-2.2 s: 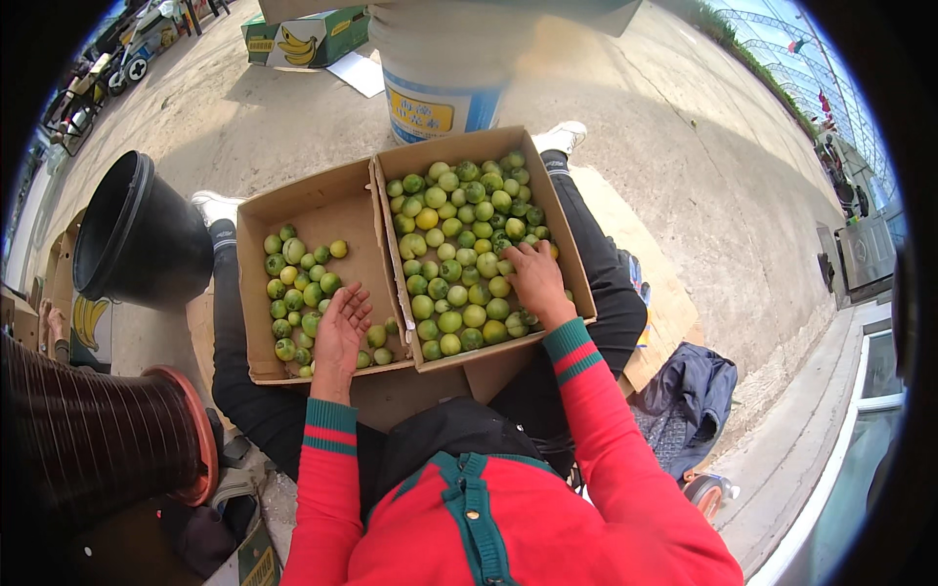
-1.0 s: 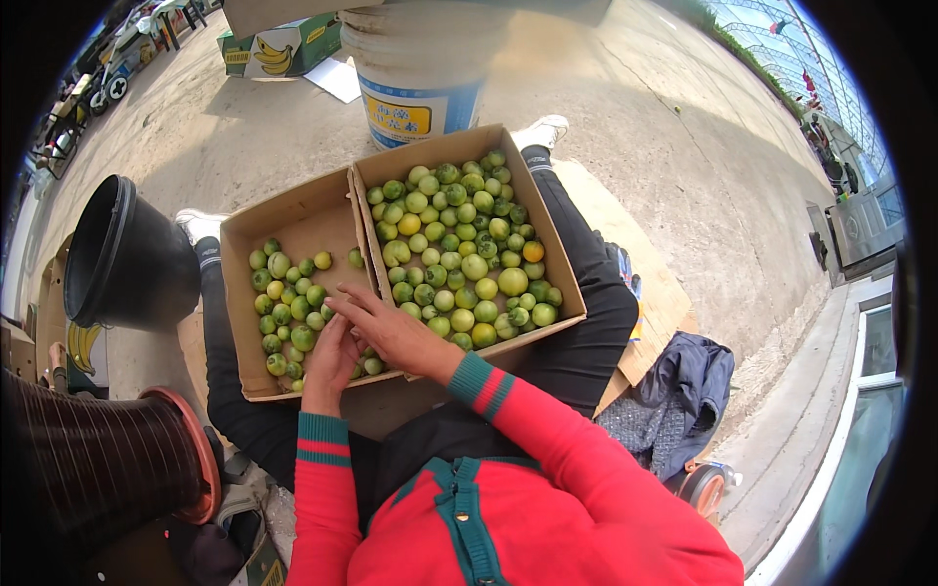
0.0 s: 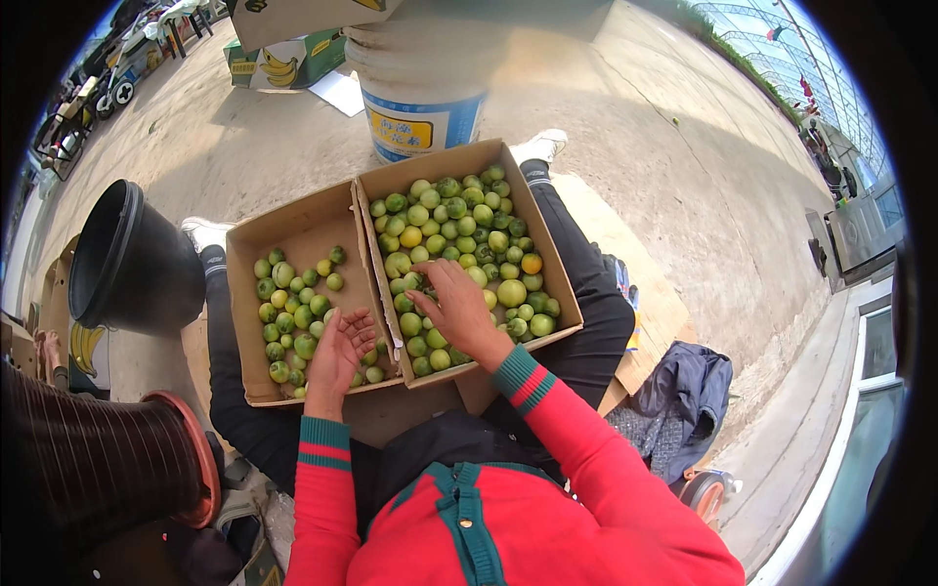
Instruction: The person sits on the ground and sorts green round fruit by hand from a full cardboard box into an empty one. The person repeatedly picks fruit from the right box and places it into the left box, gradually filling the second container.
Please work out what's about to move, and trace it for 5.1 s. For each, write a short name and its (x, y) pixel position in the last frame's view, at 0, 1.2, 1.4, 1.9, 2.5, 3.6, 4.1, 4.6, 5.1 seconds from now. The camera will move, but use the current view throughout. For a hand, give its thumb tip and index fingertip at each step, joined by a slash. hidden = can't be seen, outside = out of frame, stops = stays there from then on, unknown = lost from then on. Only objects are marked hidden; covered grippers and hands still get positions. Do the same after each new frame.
green round fruit: hidden hidden (437, 258) (345, 331) hidden hidden hidden hidden hidden
orange-yellow round fruit: (531, 264) (531, 264) (531, 264) (531, 264) (531, 264) (350, 338) (367, 327) stops
green round fruit: hidden hidden hidden hidden hidden hidden hidden (383, 303) (346, 320)
left hand: (335, 311)/(359, 309) (333, 316)/(350, 313) (331, 312)/(353, 309) (336, 319)/(348, 315) (343, 316)/(366, 315) (341, 319)/(357, 317) (319, 314)/(334, 303) (333, 311)/(362, 312) (331, 317)/(341, 316)
right hand: (413, 294)/(419, 270) (494, 244)/(495, 219) (436, 279)/(447, 250) (488, 278)/(486, 268) (378, 337)/(368, 309) (428, 295)/(423, 272) (511, 250)/(515, 249) (391, 313)/(384, 286) (496, 228)/(498, 205)

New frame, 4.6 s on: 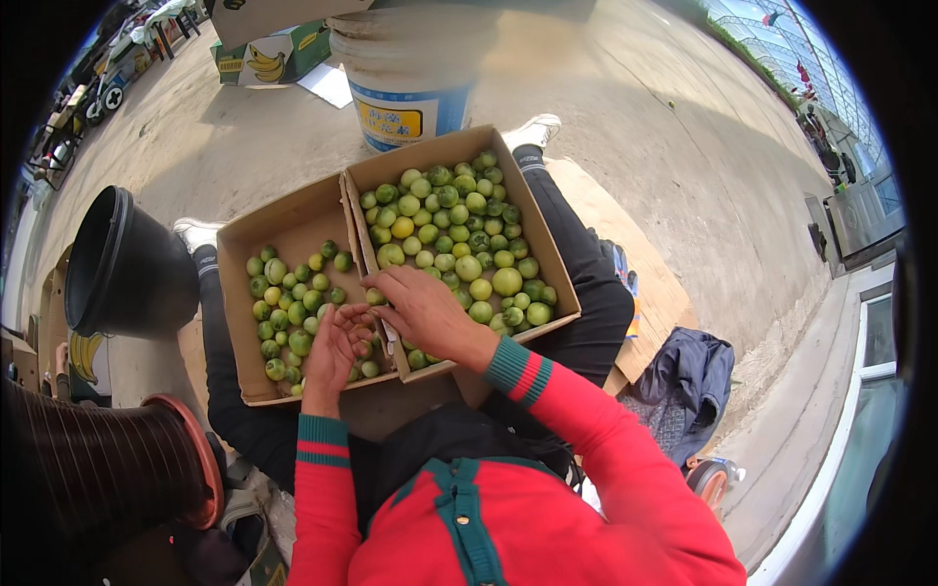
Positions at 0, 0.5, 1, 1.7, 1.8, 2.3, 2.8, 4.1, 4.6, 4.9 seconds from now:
green round fruit: (375, 296) (341, 314) hidden hidden hidden hidden hidden hidden hidden hidden
green round fruit: hidden hidden hidden hidden hidden (430, 219) (345, 315) hidden hidden hidden
left hand: (327, 306)/(356, 305) (325, 312)/(336, 310) (330, 313)/(342, 307) (333, 313)/(353, 309) (330, 312)/(348, 309) (319, 309)/(343, 304) stops
right hand: (384, 306)/(376, 279) (491, 216)/(492, 192) (495, 220)/(498, 199) (377, 274)/(382, 255) (429, 229)/(435, 211) (426, 236)/(434, 209) (437, 229)/(442, 211) (453, 226)/(454, 201) (355, 322)/(340, 294) (406, 252)/(399, 246)

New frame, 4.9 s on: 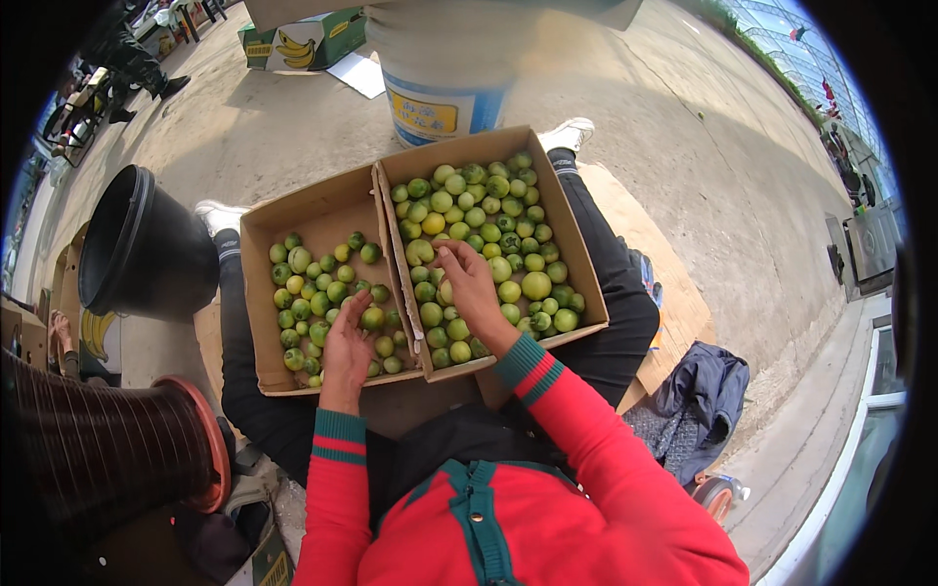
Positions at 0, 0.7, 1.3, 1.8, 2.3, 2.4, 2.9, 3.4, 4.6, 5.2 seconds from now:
large light green fruit: hidden hidden (492, 218) (454, 244) (384, 256) (343, 256) hidden hidden hidden hidden
mottled green round fruit: hidden hidden hidden hidden hidden hidden hidden hidden (460, 224) (363, 233)
left hand: (345, 301)/(363, 292) (358, 308)/(373, 308) (354, 303)/(366, 296) (366, 278)/(358, 267) (398, 266)/(381, 247) (363, 260)/(348, 253) (356, 271)/(338, 255) (412, 259)/(400, 234) (385, 263)/(357, 238) (376, 244)/(358, 232)
right hand: (436, 249)/(428, 242) (454, 199)/(449, 178) (495, 211)/(496, 201) (466, 233)/(451, 226) (469, 231)/(462, 216) (494, 217)/(498, 193) (485, 223)/(489, 193) (429, 264)/(427, 214) (451, 234)/(472, 216) (434, 268)/(435, 251)

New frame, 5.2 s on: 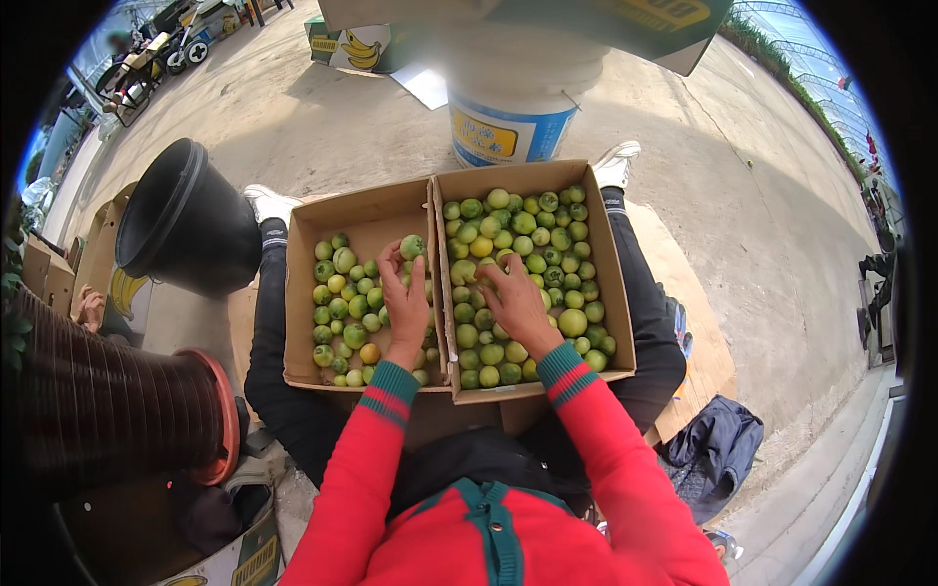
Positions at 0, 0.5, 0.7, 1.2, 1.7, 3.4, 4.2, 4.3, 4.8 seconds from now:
green round fruit: hidden hidden (499, 257) (447, 248) hidden hidden hidden hidden hidden
green round fruit: hidden hidden hidden hidden hidden (460, 207) (418, 194) stops
dark green round fruit: (471, 208) (471, 208) (471, 208) (471, 208) (471, 208) (471, 208) (471, 208) (460, 211) (414, 224)
left hand: (423, 258)/(406, 243) (412, 253)/(407, 236) (413, 240)/(403, 220) (435, 249)/(438, 238) (366, 261)/(360, 243) (394, 247)/(377, 228) (457, 220)/(457, 191) (468, 225)/(474, 198) (468, 232)/(475, 201)
right hand: (476, 290)/(479, 274) (492, 279)/(497, 250) (488, 271)/(507, 233) (477, 288)/(489, 238) (502, 264)/(509, 234) (453, 264)/(447, 239) (490, 238)/(501, 212) stops

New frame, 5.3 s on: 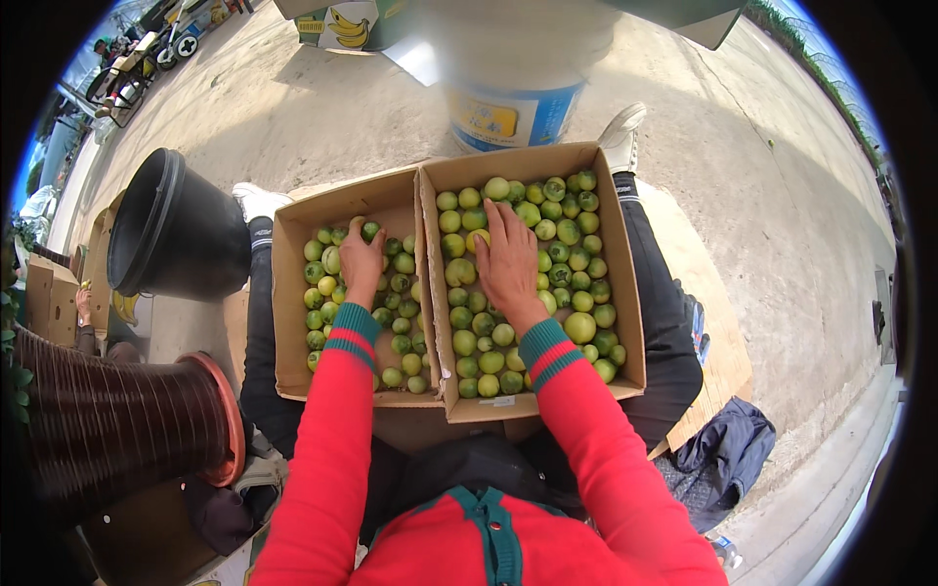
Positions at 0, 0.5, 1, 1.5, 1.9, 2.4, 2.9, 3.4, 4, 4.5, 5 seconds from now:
pale green round fruit: (497, 188) (497, 188) (439, 174) (362, 223) hidden hidden hidden hidden hidden hidden hidden
pale striped green fruit: hidden hidden hidden (559, 189) (413, 269) hidden hidden hidden hidden hidden hidden
pale green round fruit: hidden hidden hidden hidden hidden hidden hidden (572, 190) (407, 286) (397, 287) hidden
left hand: (383, 229)/(365, 222) (475, 195)/(459, 177) (440, 178)/(437, 180) (387, 228)/(365, 224) (386, 245)/(418, 245) (376, 228)/(386, 240) (395, 241)/(395, 240) (403, 275)/(405, 270) (386, 266)/(419, 267) (382, 271)/(399, 274) (416, 247)/(407, 232)
right hand: (479, 239)/(493, 201) (507, 231)/(524, 200) (528, 225)/(542, 194) (556, 210)/(551, 186) (421, 282)/(412, 243) (443, 247)/(447, 210) (580, 206)/(591, 171) (566, 201)/(573, 178) (429, 296)/(431, 273) (504, 258)/(522, 247) (493, 259)/(506, 250)

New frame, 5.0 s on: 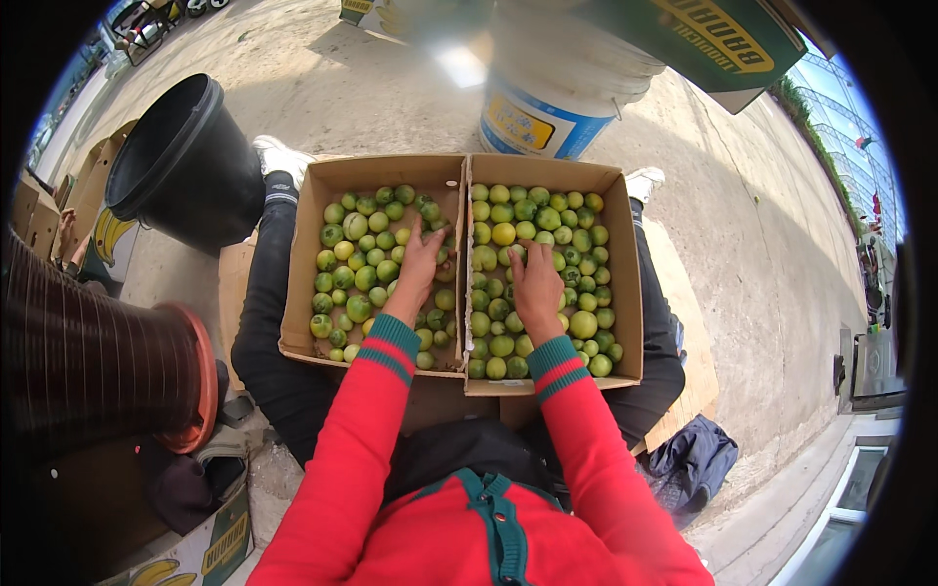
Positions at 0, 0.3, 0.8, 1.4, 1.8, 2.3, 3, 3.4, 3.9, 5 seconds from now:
small pale green fruit: hidden (501, 253) (455, 268) (387, 227) hidden hidden hidden hidden hidden hidden
small pale green fruit: hidden hidden hidden hidden hidden hidden (458, 278) (438, 206) (433, 230) hidden
left hand: (439, 229)/(428, 215) (448, 243)/(455, 236) (455, 261)/(466, 257) (386, 224)/(387, 220) (411, 238)/(397, 219) (410, 226)/(418, 222) (451, 277)/(469, 271) (432, 198)/(438, 209) (428, 215)/(433, 215) (437, 271)/(432, 256)
right hand: (512, 252)/(524, 247) (497, 258)/(507, 242) (460, 283)/(465, 252) (468, 273)/(474, 243) (469, 273)/(475, 244) (474, 270)/(478, 241) (456, 291)/(452, 245) (501, 249)/(515, 221) (494, 254)/(505, 233) (549, 300)/(555, 280)

